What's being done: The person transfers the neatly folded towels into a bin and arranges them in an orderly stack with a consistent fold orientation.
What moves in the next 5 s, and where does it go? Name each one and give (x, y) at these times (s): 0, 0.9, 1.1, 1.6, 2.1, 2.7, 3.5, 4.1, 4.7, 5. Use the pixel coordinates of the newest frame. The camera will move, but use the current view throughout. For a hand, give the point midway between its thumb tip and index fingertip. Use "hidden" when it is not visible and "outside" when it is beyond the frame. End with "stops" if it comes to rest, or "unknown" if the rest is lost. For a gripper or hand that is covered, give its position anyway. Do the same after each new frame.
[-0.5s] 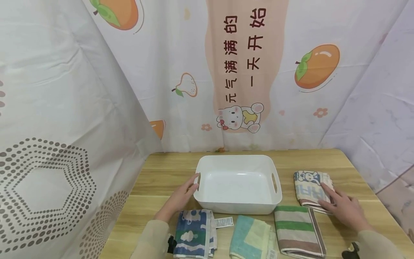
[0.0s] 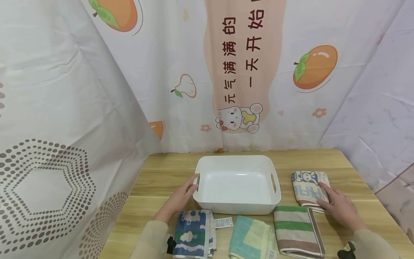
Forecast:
cream towel with blue cartoon print: (311, 191) (312, 190) (312, 189) (311, 182) (308, 172) (304, 164) (294, 161) (282, 160) (270, 161) (264, 162)
left hand: (196, 181) (196, 181) (196, 181) (196, 182) (196, 181) (196, 181) (202, 173) (211, 169) (223, 166) (226, 163)
right hand: (320, 191) (321, 191) (321, 189) (319, 179) (316, 170) (313, 162) (303, 161) (291, 160) (279, 163) (274, 164)

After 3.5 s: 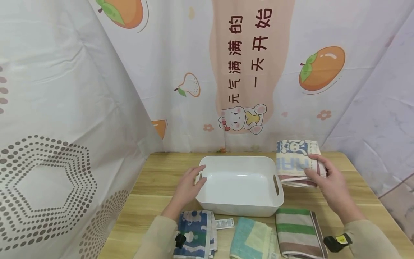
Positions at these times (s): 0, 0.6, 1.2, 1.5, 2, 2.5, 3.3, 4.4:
cream towel with blue cartoon print: (298, 163) (286, 162) (274, 163) (268, 164) (259, 167) (256, 168) (253, 171) (249, 174)
left hand: (204, 173) (214, 170) (226, 166) (230, 164) (236, 164) stops
right hand: (308, 164) (295, 163) (284, 165) (279, 166) (270, 168) (266, 169) (264, 172) (265, 174)

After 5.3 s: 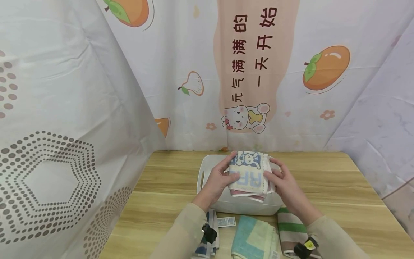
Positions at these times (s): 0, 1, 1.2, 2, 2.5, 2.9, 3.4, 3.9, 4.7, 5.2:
cream towel with blue cartoon print: (249, 175) (245, 166) (244, 165) (238, 169) (238, 174) (239, 177) (239, 181) (239, 183) (240, 186) (240, 186)
left hand: (237, 164) (236, 157) (235, 156) (229, 160) (229, 166) (230, 168) (230, 171) (230, 173) (232, 176) (232, 176)
right hand: (268, 166) (259, 156) (257, 155) (249, 162) (249, 167) (249, 170) (250, 175) (250, 178) (249, 182) (250, 182)

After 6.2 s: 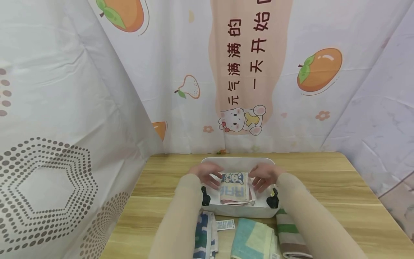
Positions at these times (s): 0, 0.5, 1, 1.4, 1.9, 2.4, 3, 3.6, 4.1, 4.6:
green and brown striped towel: (290, 237) (290, 237) (290, 237) (290, 237) (290, 237) (290, 237) (290, 237) (290, 237) (290, 237) (306, 239)
left hand: (221, 170) (217, 168) (206, 166) (197, 166) (198, 172) stops
right hand: (249, 178) (250, 175) (259, 172) (268, 173) (278, 174) (291, 183) (306, 203) (311, 210) (312, 218) (313, 222)

